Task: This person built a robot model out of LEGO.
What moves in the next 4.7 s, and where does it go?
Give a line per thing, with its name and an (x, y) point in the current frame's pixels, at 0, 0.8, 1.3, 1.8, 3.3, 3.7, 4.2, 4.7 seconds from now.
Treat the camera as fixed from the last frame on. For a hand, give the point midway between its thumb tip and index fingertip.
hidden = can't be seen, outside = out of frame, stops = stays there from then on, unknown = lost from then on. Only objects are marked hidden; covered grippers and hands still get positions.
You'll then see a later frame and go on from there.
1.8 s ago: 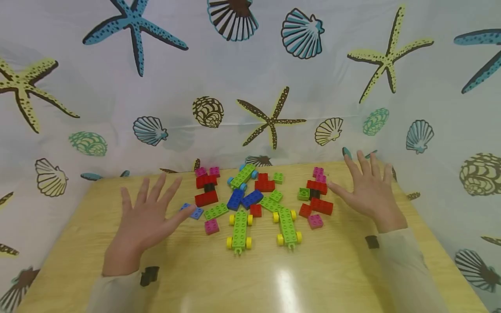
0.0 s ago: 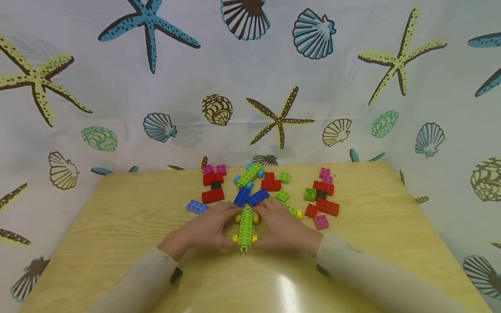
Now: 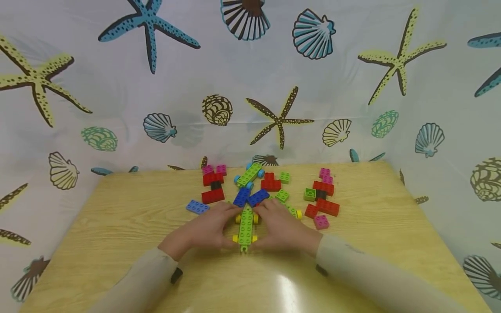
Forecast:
green LEGO car base with yellow wheels: (246, 229) (246, 233) (247, 236) (254, 257) (264, 259) stops
left hand: (231, 220) (232, 222) (233, 226) (239, 245) (250, 247) stops
right hand: (237, 219) (236, 221) (235, 224) (241, 244) (251, 247) (257, 239) (293, 214) (299, 212)

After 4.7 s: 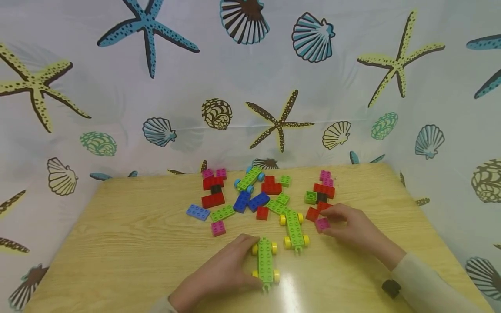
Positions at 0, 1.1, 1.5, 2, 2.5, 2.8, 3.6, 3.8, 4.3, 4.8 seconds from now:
pink square LEGO brick: (323, 225) (323, 226) (313, 221) (285, 230) (269, 244) (266, 248) stops
right hand: (300, 215) (301, 220) (292, 215) (268, 224) (253, 235) (251, 239) stops

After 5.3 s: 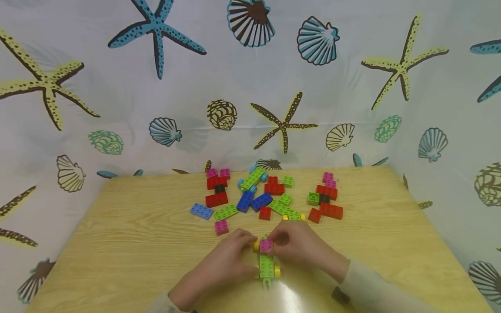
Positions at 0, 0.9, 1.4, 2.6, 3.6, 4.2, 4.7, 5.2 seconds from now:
green LEGO car base with yellow wheels: (266, 260) (258, 256) stops
green flat 2x4 LEGO plate: (225, 212) (225, 212) (225, 212) (227, 214) (229, 214) (239, 224) (253, 240) (256, 241)
left hand: (246, 246) (244, 244) (224, 221) (215, 206) (218, 209) (227, 217) (242, 231) (244, 232)

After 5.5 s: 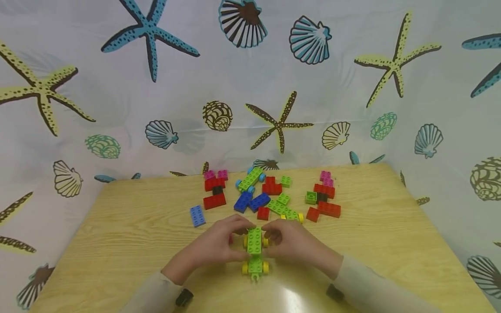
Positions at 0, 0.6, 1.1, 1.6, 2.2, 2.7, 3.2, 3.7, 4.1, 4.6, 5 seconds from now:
left hand: (243, 233) (243, 233) (242, 233) (243, 231) (243, 231) (243, 228) (244, 205) (250, 204) (250, 206) (246, 209) (243, 207)

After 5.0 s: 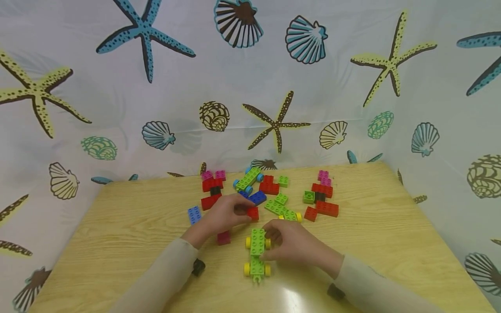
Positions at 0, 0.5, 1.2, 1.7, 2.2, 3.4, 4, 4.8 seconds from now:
red square LEGO brick: (253, 213) (249, 215) (249, 225) (251, 229) stops
left hand: (241, 207) (237, 209) (235, 217) (237, 223) (237, 224) (237, 224) (238, 225) (235, 231)
right hand: (247, 235) (246, 234) (244, 234) (241, 233) (240, 230) (238, 221) (238, 221) (239, 231)

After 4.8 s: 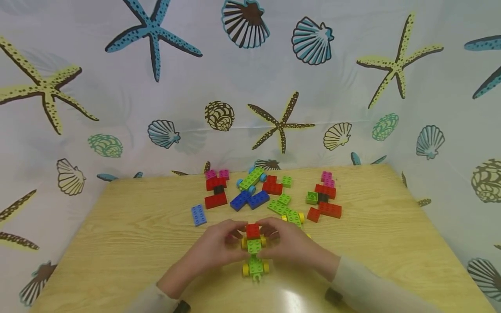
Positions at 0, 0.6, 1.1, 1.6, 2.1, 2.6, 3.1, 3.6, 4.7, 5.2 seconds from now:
green LEGO car base with yellow wheels: (255, 258) (252, 257) (232, 256) (217, 236) (209, 235) stops
green flat 2x4 LEGO plate: (254, 243) (251, 242) (231, 242) (216, 221) (208, 220) stops
red square LEGO brick: (253, 231) (250, 232) (230, 230) (216, 211) (209, 209) stops
green LEGO car base with yellow wheels: (294, 219) (294, 219) (294, 219) (294, 219) (294, 219) (294, 219) (294, 219) (304, 226) (277, 242) (272, 244)
left hand: (238, 231) (238, 233) (219, 231) (204, 213) (198, 210) (220, 201) (265, 218) (275, 220) (256, 232) (253, 234)
right hand: (242, 230) (239, 231) (221, 230) (209, 213) (203, 211) (232, 203) (276, 209) (284, 218) (260, 230) (257, 231)

